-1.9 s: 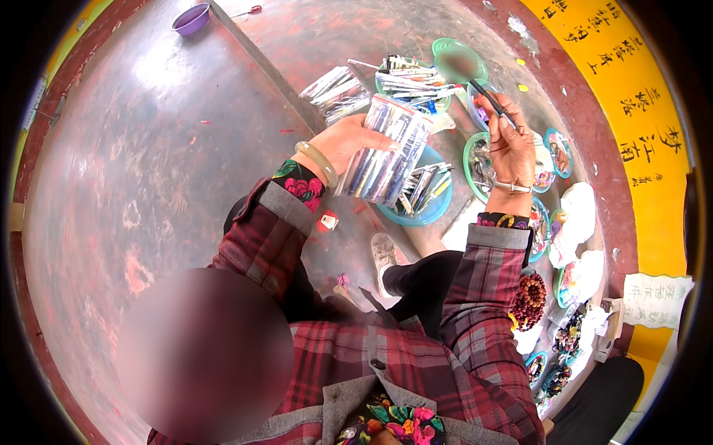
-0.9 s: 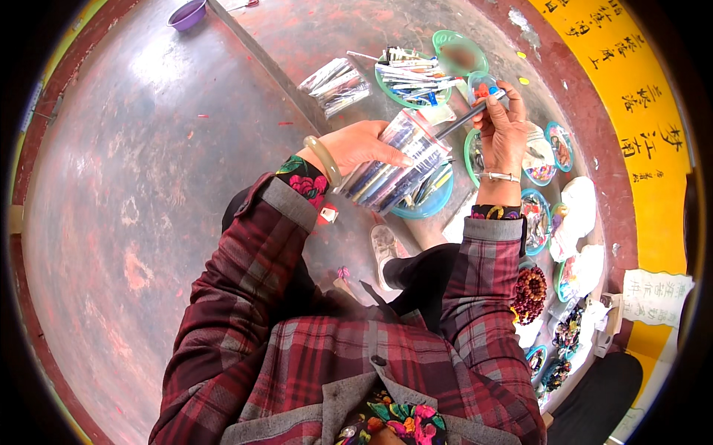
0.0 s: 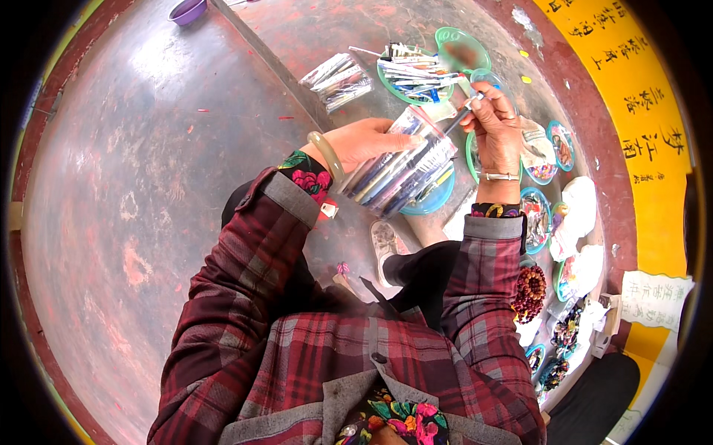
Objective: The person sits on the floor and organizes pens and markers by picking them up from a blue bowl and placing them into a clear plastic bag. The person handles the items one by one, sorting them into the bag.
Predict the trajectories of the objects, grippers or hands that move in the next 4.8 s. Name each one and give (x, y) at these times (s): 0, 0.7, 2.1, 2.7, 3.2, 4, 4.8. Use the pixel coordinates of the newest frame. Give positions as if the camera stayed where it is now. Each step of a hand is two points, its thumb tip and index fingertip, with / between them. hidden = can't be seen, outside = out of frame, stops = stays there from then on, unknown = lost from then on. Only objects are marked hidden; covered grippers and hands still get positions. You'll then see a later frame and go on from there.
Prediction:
clear zip bag full of pens: (400, 162) (392, 146) (426, 109) (411, 93) (333, 106) (364, 107) (359, 106)
left hand: (415, 137)/(420, 140) (405, 120)/(410, 122) (400, 145)/(406, 86) (406, 119)/(412, 97) (334, 115)/(329, 108) (354, 115)/(350, 107) (306, 89)/(320, 96)
right hand: (473, 100)/(474, 85) (429, 101)/(433, 102) (408, 137)/(418, 92) (423, 124)/(420, 105) (445, 131)/(436, 124) (427, 148)/(417, 145) (467, 225)/(463, 233)

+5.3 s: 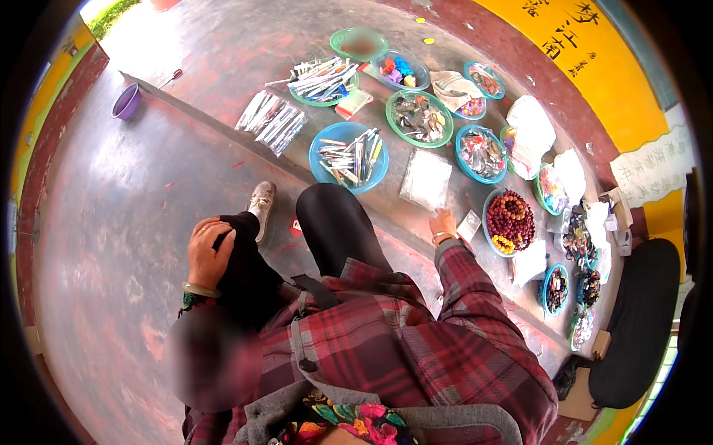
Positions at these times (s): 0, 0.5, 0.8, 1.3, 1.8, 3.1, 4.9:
empty clear zip bag: (426, 178) (426, 178) (426, 178) (425, 178) (449, 153) (301, 143) (296, 152)
left hand: (230, 232)/(227, 226) (244, 221)/(241, 218) (253, 214)/(248, 213) (254, 212)/(249, 213) (262, 205)/(259, 204) (298, 134)/(309, 130) (304, 142)/(305, 137)
right hand: (431, 216)/(435, 209) (419, 208)/(424, 204) (417, 204)/(421, 203) (431, 198)/(431, 201) (446, 157)/(446, 156) (337, 128)/(329, 116) (320, 143)/(327, 140)

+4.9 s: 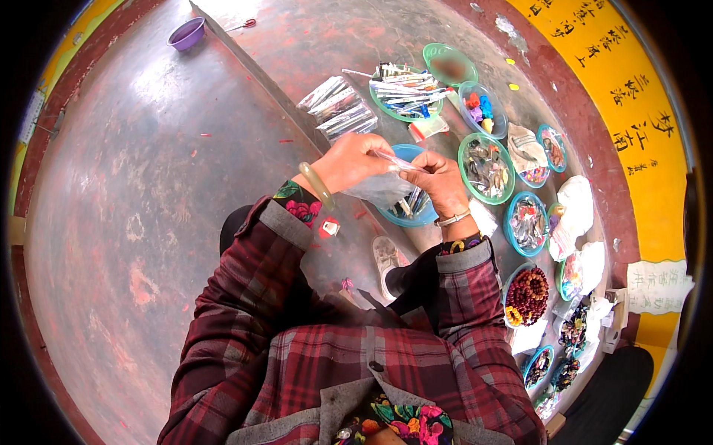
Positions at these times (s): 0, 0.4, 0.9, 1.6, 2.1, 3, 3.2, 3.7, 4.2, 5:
empty clear zip bag: (381, 181) (375, 183) (373, 189) (374, 182) (381, 185) (398, 193) (398, 188) (402, 181) (393, 185) (371, 145)
left hand: (388, 168)/(390, 162) (383, 168)/(379, 163) (380, 171)/(381, 164) (382, 170)/(386, 162) (385, 169)/(395, 152) (383, 206)/(379, 202) (385, 197)/(381, 191) (397, 172)/(407, 140) (399, 166)/(410, 160) (363, 127)/(376, 117)
right hand: (402, 174)/(411, 174) (408, 161)/(402, 166) (405, 180)/(399, 173) (398, 180)/(395, 176) (404, 167)/(402, 172) (412, 168)/(415, 167) (411, 171)/(415, 169) (420, 173)/(418, 167) (417, 173)/(416, 168) (451, 166)/(456, 165)

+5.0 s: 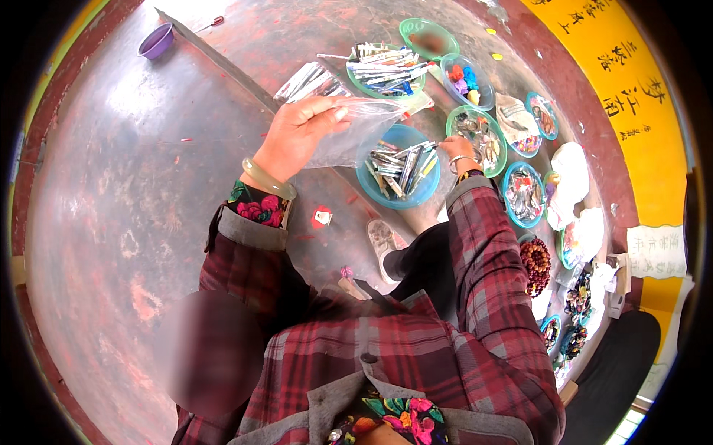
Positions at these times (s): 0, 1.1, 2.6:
empty clear zip bag: (351, 131) (353, 139) (358, 161)
black and clear pen: (426, 148) (438, 117) (379, 129)
left hand: (339, 113)/(353, 101) (345, 114)/(349, 110) (359, 125)/(364, 125)
right hand: (439, 142)/(445, 140) (471, 108)/(469, 109) (397, 121)/(394, 116)

